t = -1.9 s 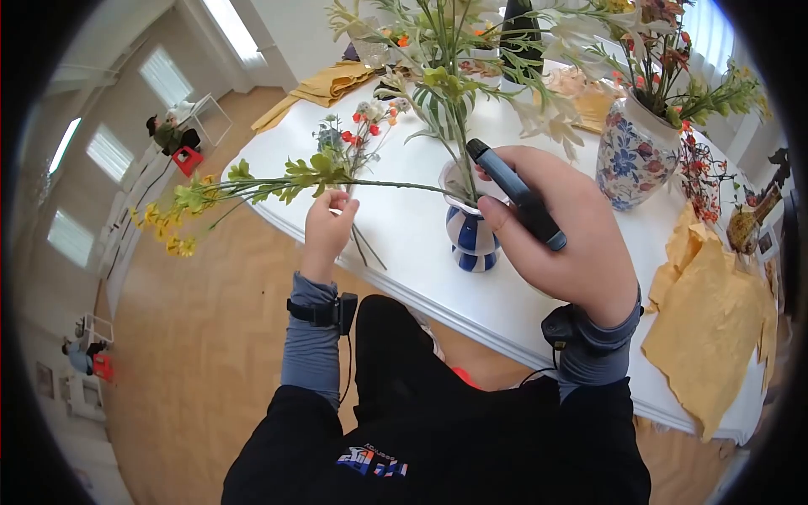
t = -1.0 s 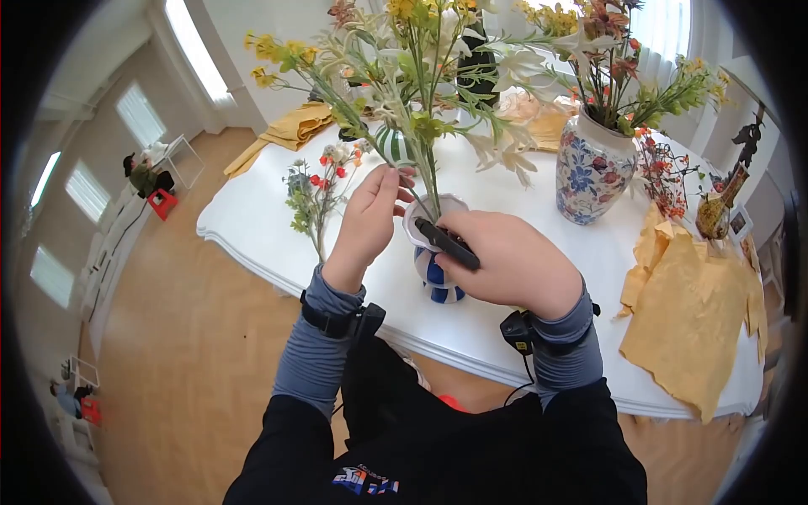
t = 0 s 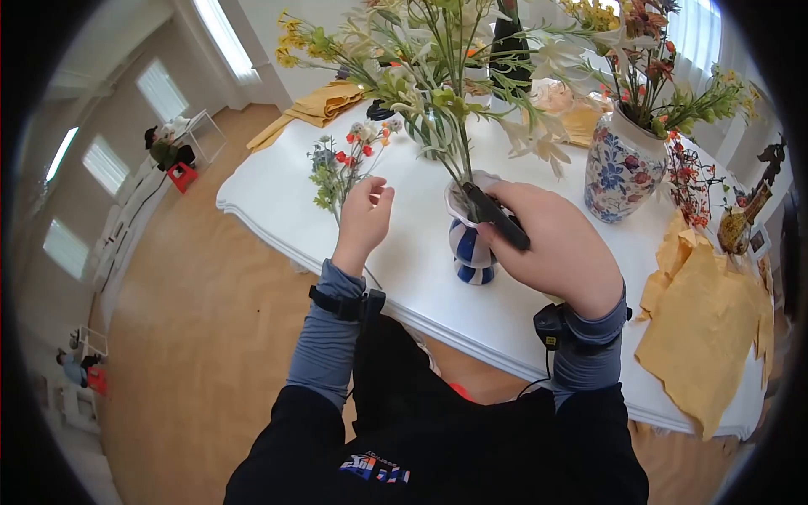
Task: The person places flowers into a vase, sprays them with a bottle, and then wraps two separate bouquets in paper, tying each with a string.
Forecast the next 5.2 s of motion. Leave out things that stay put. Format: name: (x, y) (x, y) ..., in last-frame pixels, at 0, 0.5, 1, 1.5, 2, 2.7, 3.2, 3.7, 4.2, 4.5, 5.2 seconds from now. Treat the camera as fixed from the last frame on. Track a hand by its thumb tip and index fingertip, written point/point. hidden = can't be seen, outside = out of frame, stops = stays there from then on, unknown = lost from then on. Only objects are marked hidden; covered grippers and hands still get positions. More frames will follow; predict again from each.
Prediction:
pale pink pompom flower stem: (343, 170) (343, 170) (338, 185) (351, 191) (339, 180) (325, 184) (361, 200) (369, 202) (374, 245) (377, 250) (376, 254)
red and orange flower branch: (353, 158) (352, 167) (346, 173) (355, 170) (323, 162) (344, 159) (335, 170) (328, 130) (337, 142) (347, 168) (363, 170)
blue flower stem with green leaves: (328, 187) (328, 187) (328, 187) (328, 187) (328, 187) (328, 187) (329, 196) (325, 185) (327, 199) (323, 197) (326, 211)
white flower stem: (364, 133) (364, 133) (364, 133) (364, 133) (364, 133) (364, 133) (345, 194) (344, 149) (373, 202) stops
left hand: (391, 190)/(386, 184) (357, 220)/(358, 228) (332, 222)/(335, 234) (338, 222)/(350, 223) (313, 223)/(327, 215) (333, 222)/(340, 213) (327, 220)/(331, 209) (322, 192)/(330, 188) (316, 194)/(326, 189) (329, 208)/(330, 205) (376, 289)/(361, 274)
right hand: (491, 231)/(496, 210) (491, 223)/(491, 195) (495, 221)/(493, 191) (500, 222)/(498, 192) (500, 223)/(497, 194) (490, 225)/(492, 201) (495, 230)/(498, 206) (503, 235)/(507, 209) (502, 239)/(505, 211) (498, 240)/(501, 211) (498, 240)/(502, 217)

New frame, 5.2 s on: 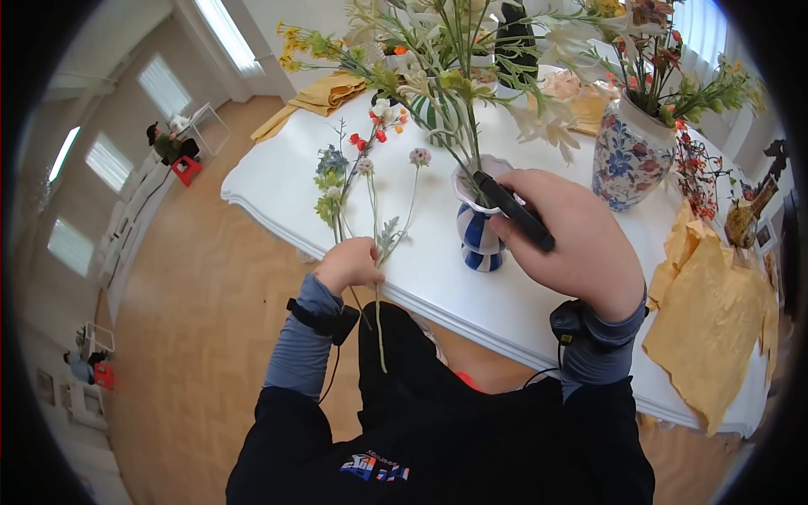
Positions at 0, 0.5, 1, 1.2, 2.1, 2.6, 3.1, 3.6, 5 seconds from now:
pale pink pompom flower stem: (383, 240) (381, 229) (296, 209) (272, 176) (417, 119) (418, 142) (416, 149) stops
red and orange flower branch: (359, 158) (359, 158) (359, 158) (359, 158) (359, 158) (359, 158) (359, 158) (359, 158) (345, 182)
white flower stem: (371, 189) (371, 189) (371, 189) (371, 189) (371, 189) (371, 189) (371, 189) (401, 196) (287, 178)
green spray bottle with black nozzle: (514, 211) (517, 212) (546, 190) (563, 181) (580, 178) (546, 185) (527, 189) (528, 186) (539, 193)
left hand: (383, 276)/(368, 261) (375, 275)/(364, 258) (312, 226)/(310, 208) (302, 196)/(305, 166) (471, 145)/(477, 152) (458, 175)/(448, 174) (383, 236)/(369, 230) (414, 252)/(409, 256) (354, 227)/(362, 231)
right hand: (507, 223)/(511, 200) (511, 224)/(513, 202) (534, 202)/(534, 171) (545, 188)/(548, 156) (557, 179)/(568, 141) (526, 194)/(531, 168) (510, 195)/(514, 173) (511, 194)/(514, 170) (524, 203)/(526, 172)

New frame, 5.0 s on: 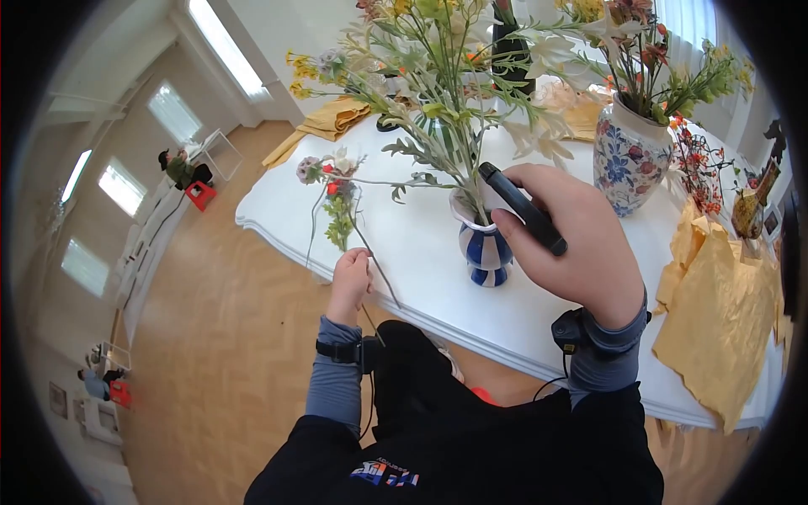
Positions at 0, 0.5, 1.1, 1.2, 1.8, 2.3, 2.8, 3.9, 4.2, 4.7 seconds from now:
red and orange flower branch: (348, 208) (346, 215) (346, 178) (362, 186) (392, 187) (392, 204) (312, 218) (332, 78) (363, 93) (347, 118)
green spray bottle with black nozzle: (523, 210) (520, 210) (517, 209) (516, 209) (518, 211) (518, 212) (521, 211) (556, 199) (548, 199) (522, 211)
left hand: (363, 249)/(371, 253) (386, 246)/(380, 250) (369, 219)/(374, 210) (375, 228)/(381, 221) (393, 241)/(400, 234) (395, 258)/(400, 256) (337, 258)/(339, 252) (444, 151)/(449, 157) (482, 189)/(473, 196) (467, 175)/(465, 200)
right hand: (508, 220)/(510, 191) (503, 221)/(505, 193) (500, 218)/(502, 191) (500, 220)/(502, 192) (502, 222)/(504, 192) (503, 223)/(504, 194) (504, 223)/(506, 194) (524, 205)/(532, 168) (521, 205)/(529, 172) (500, 221)/(506, 192)

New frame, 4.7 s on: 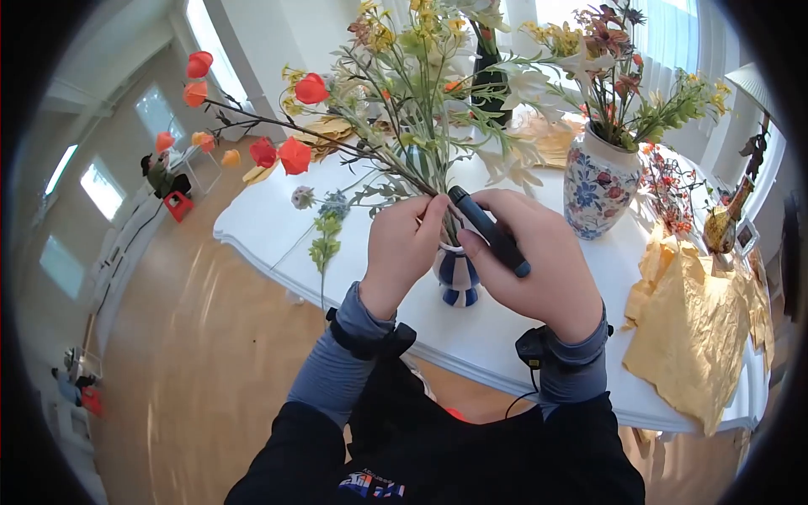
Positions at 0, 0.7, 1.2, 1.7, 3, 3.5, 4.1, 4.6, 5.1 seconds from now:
blue flower stem with green leaves: (326, 242) (326, 242) (323, 249) (252, 232) (306, 86) (352, 99) (290, 133) stops
white flower stem: (303, 235) (303, 235) (303, 235) (303, 235) (303, 235) (303, 235) (303, 235) (324, 212) (333, 216)
green spray bottle with black nozzle: (490, 232) (491, 233) (485, 233) (492, 232) (509, 239) (495, 245) (472, 249) stops
left hand: (441, 200)/(439, 223) (361, 256)/(351, 258) (321, 303)/(322, 301) (292, 289)/(296, 284) (435, 200)/(431, 203) (436, 220)/(428, 221) (332, 245)/(309, 233) (323, 244)/(296, 238) (320, 257)/(315, 257)
right hand: (470, 241)/(476, 215) (465, 242)/(468, 214) (464, 239)/(465, 215) (470, 237)/(472, 211) (492, 244)/(491, 208) (475, 250)/(475, 222) (458, 256)/(460, 231) stops

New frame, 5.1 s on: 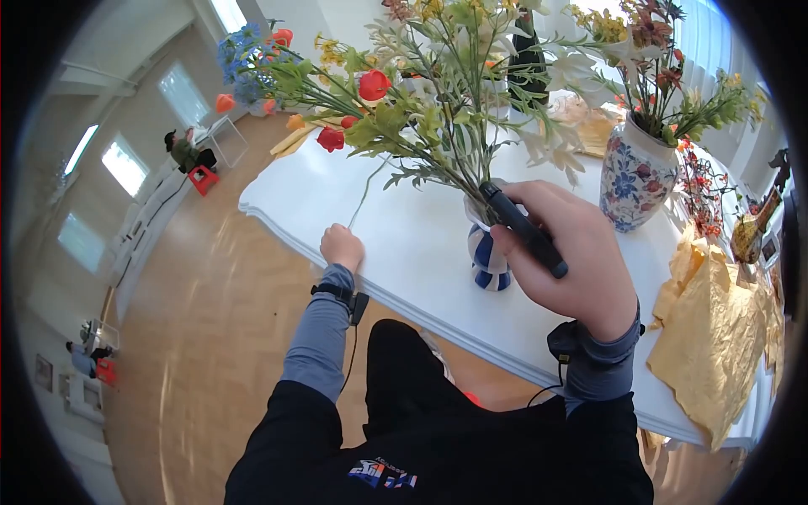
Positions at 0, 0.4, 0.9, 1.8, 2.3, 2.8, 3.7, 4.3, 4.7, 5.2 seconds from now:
white flower stem: (366, 189) (289, 209) (231, 207) (418, 106) outside stops
green spray bottle with black nozzle: (524, 230) (533, 231) (548, 226) (562, 209) (552, 212) (572, 196) (678, 281) (667, 230) stops
blue and white striped vase: (489, 252) (489, 252) (489, 252) (489, 252) (489, 252) (499, 245) (554, 196) (553, 183) stops
yellow wrapping paper sheet: (704, 348) (704, 348) (704, 348) (704, 348) (704, 348) (704, 348) (704, 348) (704, 348) (704, 348) (728, 364)
left hand: (349, 232)/(343, 232) (316, 269)/(324, 265) (292, 231)/(305, 221) (490, 177)/(486, 177) (490, 198)/(471, 184) (507, 277)/(483, 221) (559, 229)/(541, 220) (540, 217)/(524, 202) (533, 225)/(528, 217) (531, 225)/(528, 226)
right hand: (507, 235)/(511, 211) (523, 237)/(526, 211) (531, 234)/(533, 204) (552, 206)/(561, 177) (552, 217)/(555, 183) (557, 196)/(564, 170) (697, 242)/(703, 236) (677, 195)/(693, 198) (659, 222)/(691, 212) (680, 317)/(707, 311)

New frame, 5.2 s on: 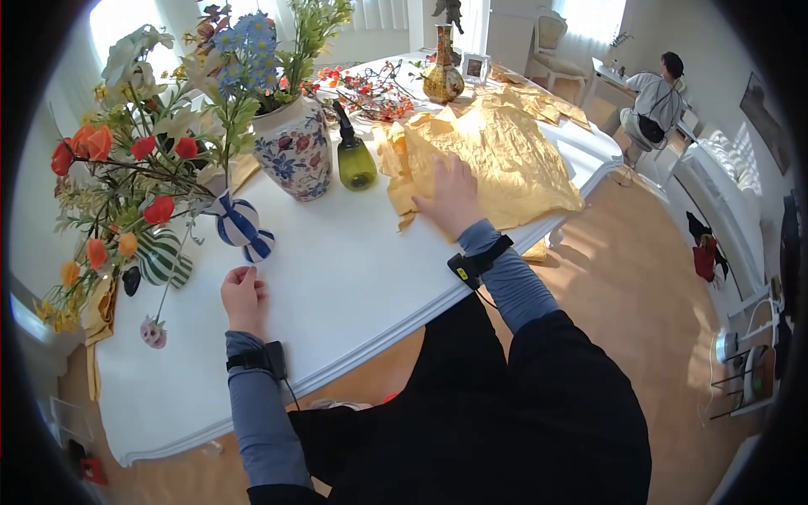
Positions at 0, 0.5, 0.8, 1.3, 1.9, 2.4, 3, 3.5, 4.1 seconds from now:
yellow flower stem: (88, 280) (88, 280) (88, 280) (88, 280) (88, 280) (88, 280) (88, 280) (71, 226) (39, 244)
pale pink pompom flower stem: (179, 255) (179, 255) (179, 255) (179, 255) (179, 255) (179, 255) (179, 255) (186, 224) (118, 247)
red and orange flower branch: (126, 174) (126, 174) (126, 174) (126, 174) (126, 174) (126, 174) (126, 174) (167, 109) (67, 187)
blue flower stem with green leaves: (237, 95) (237, 95) (237, 95) (237, 95) (237, 95) (237, 95) (237, 95) (221, 83) (74, 141)
white flower stem: (141, 82) (141, 82) (141, 82) (141, 82) (141, 82) (141, 82) (141, 82) (145, 55) (140, 76)
yellow wrapping paper sheet: (499, 167) (559, 158) (443, 206) (390, 301) (298, 353) (287, 336) (297, 318) (313, 311) (317, 312)
bouquet of white lilies and mixed flowers: (158, 145) (158, 145) (158, 145) (158, 145) (158, 145) (158, 145) (156, 150) (154, 139) (105, 177)
left hand: (252, 267)/(252, 270) (253, 268)/(255, 271) (258, 273)/(262, 277) (265, 310)/(266, 296) (216, 347)/(216, 339) (196, 363)/(191, 361) (231, 225)/(179, 220) (228, 170)/(194, 173) (172, 171)/(162, 176)
right hand: (419, 192)/(436, 163) (439, 173)/(444, 161) (347, 284)/(346, 269) (303, 371)/(296, 355) (344, 300)/(332, 269) (312, 280)/(297, 264) (308, 267)/(299, 260) stops

